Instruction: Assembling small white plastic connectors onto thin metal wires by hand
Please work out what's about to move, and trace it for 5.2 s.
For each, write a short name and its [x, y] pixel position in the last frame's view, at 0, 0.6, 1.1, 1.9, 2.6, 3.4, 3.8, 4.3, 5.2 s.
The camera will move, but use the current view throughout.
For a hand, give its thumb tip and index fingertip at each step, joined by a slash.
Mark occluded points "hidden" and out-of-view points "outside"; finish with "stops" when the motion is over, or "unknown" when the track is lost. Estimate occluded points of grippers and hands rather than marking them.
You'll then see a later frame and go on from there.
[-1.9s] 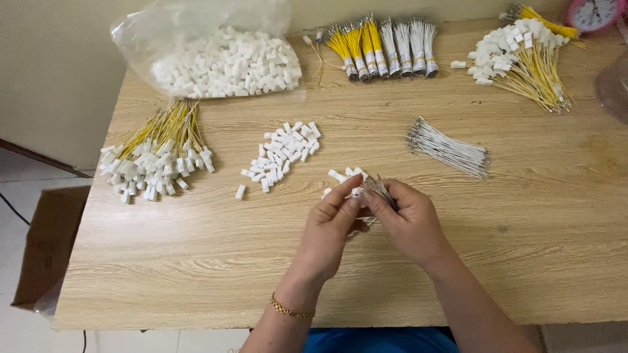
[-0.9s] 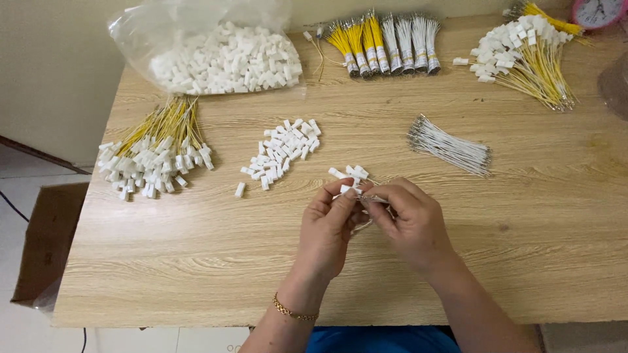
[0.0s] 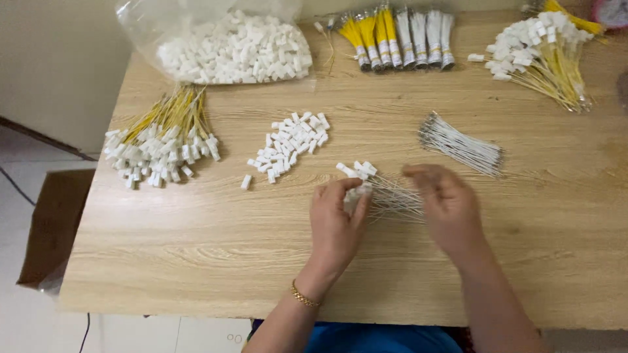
handful of thin white wires: [432, 179] [391, 188] [395, 192] [399, 199] [393, 199] [452, 172] [407, 185] [387, 191] [401, 199]
small white plastic connector: [246, 181] [305, 191] [361, 200] [360, 196] [364, 198] hidden hidden hidden hidden
small white plastic connector: [272, 176] [272, 176] [272, 176] [272, 176] [272, 176] [272, 176] [269, 177] [295, 183] [358, 196]
left hand: [367, 196]/[361, 185] [254, 181]/[250, 181] [370, 209]/[367, 187] [348, 195]/[360, 189] [353, 197]/[364, 192] [360, 198]/[360, 188] [273, 182]/[264, 172] [321, 191]/[323, 182] [352, 195]/[351, 183]
right hand: [416, 175]/[407, 178] [383, 196]/[382, 191] [380, 199]/[382, 199] [384, 204]/[387, 200] [382, 204]/[379, 202] [434, 169]/[424, 169] [401, 189]/[400, 187] [379, 198]/[377, 195] [382, 207]/[384, 200]

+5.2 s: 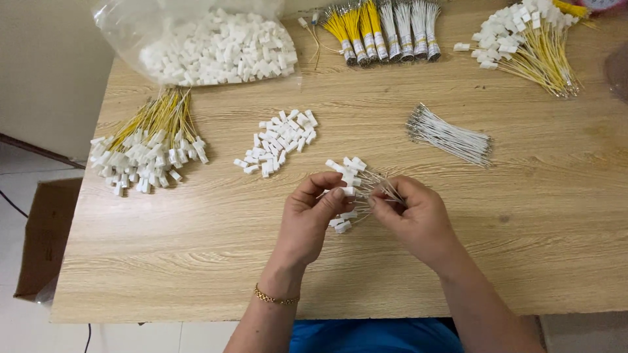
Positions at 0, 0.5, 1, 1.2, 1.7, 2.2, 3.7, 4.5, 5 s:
handful of thin white wires: [391, 192] [383, 198] [378, 198] [376, 198] [432, 167] [390, 185] [390, 197] [377, 200] [375, 190]
small white plastic connector: [251, 169] [251, 169] [251, 169] [251, 169] [251, 169] hidden [351, 195] [357, 199] hidden
left hand: [341, 191]/[340, 179] [344, 193]/[342, 181] [349, 193]/[347, 181] [353, 195]/[350, 183] [309, 181]/[310, 172] [255, 178]/[250, 172] [341, 189]/[348, 187] [348, 190]/[354, 188] [296, 170]/[290, 156]
right hand: [372, 202]/[373, 194] [367, 205]/[370, 198] [367, 205]/[368, 200] [367, 204]/[366, 199] [412, 167]/[402, 164] [373, 185]/[377, 194] [373, 203]/[376, 197] [367, 204]/[366, 200] [368, 191]/[367, 194]

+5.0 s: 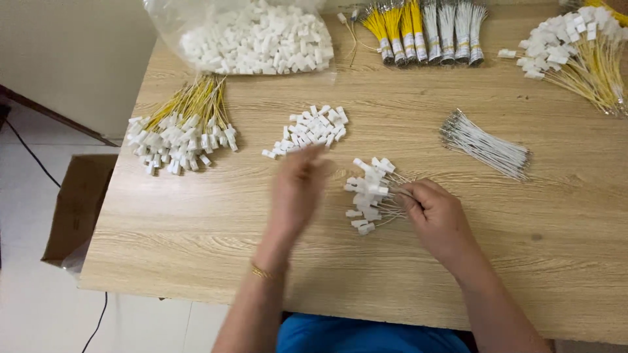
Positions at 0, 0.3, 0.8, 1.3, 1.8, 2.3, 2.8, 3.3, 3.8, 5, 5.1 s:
handful of thin white wires: [405, 194] [406, 190] [405, 186] [416, 203] [420, 200] [411, 206] [406, 203] [404, 199] [406, 189] hidden hidden
small white plastic connector: [269, 154] [271, 154] [335, 177] [351, 184] [367, 191] [382, 198] [387, 198] hidden hidden hidden hidden
left hand: [327, 166]/[322, 151] [272, 158]/[269, 149] [333, 184]/[337, 168] [374, 186]/[379, 188] [373, 189]/[375, 185] [376, 195]/[379, 188] [379, 196]/[381, 190] [351, 176]/[343, 160] [269, 150]/[257, 141] [171, 102]/[159, 119] [172, 104]/[159, 119]
right hand: [399, 194]/[396, 198] [404, 188]/[398, 190] [406, 194]/[403, 194] [402, 201]/[397, 198] [405, 202]/[403, 200] [396, 207]/[400, 204] [400, 206]/[399, 204] [395, 202]/[395, 201] [411, 197]/[407, 190] [416, 148]/[416, 128] [315, 128]/[321, 113]

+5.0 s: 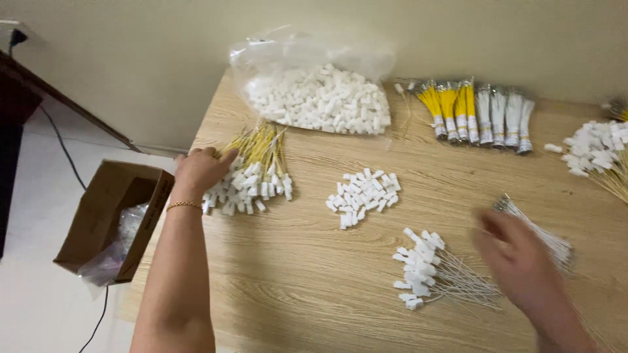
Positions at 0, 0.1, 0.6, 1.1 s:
bunch of yellow wires with white connectors: [249, 171] [250, 170] [252, 170] [265, 179]
left hand: [238, 148]/[217, 158] [236, 150]/[216, 157] [236, 155]/[214, 164] [241, 165]/[236, 175]
right hand: [477, 238]/[476, 216] [388, 210]/[389, 190] [248, 154]/[276, 161] [236, 163]/[262, 165]

